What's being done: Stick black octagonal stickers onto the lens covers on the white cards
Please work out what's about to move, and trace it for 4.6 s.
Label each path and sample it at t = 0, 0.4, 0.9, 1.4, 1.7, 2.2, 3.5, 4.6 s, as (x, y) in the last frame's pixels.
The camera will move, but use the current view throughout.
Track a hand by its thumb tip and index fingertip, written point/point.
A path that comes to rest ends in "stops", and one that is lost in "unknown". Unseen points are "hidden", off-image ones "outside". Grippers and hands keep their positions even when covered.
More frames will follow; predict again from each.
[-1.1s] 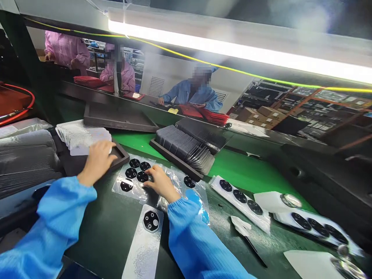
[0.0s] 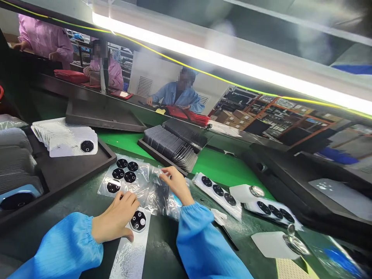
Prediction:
white card with lens cover: (131, 246) (131, 246) (131, 246) (131, 246) (131, 246) (131, 246) (131, 246) (140, 241)
black octagonal sticker: (175, 182) (175, 182) (175, 182) (176, 183) (176, 183) (177, 183) (156, 227) (172, 198)
left hand: (134, 237)/(137, 214) (143, 240)/(152, 211) (160, 237)/(164, 211) (160, 235)/(164, 211) (160, 236)/(165, 210) (160, 235)/(165, 212) outside/(134, 244) (146, 230)/(145, 215)
right hand: (160, 174)/(159, 172) (183, 198)/(180, 194) (184, 188)/(179, 181) (177, 186)/(179, 182) (176, 180)/(180, 181) (176, 188)/(177, 178) (153, 235)/(154, 217) (170, 204)/(175, 193)

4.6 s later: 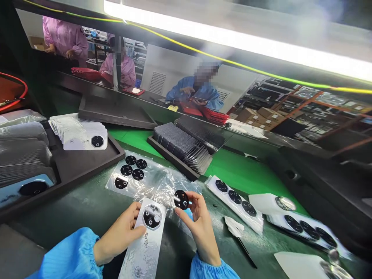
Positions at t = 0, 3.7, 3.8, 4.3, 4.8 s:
white card with lens cover: (144, 242) (141, 237) (142, 235) (149, 218) (151, 217)
black octagonal sticker: (181, 200) (172, 204) (173, 204) (176, 202) (176, 202)
left hand: (150, 229)/(150, 214) (150, 225)/(151, 208) (147, 223)/(151, 207) (150, 210)/(152, 202) (149, 208)/(151, 202)
right hand: (178, 205)/(184, 195) (170, 213)/(176, 200) (171, 209)/(176, 197) (173, 207)/(179, 198) (174, 207)/(179, 198)

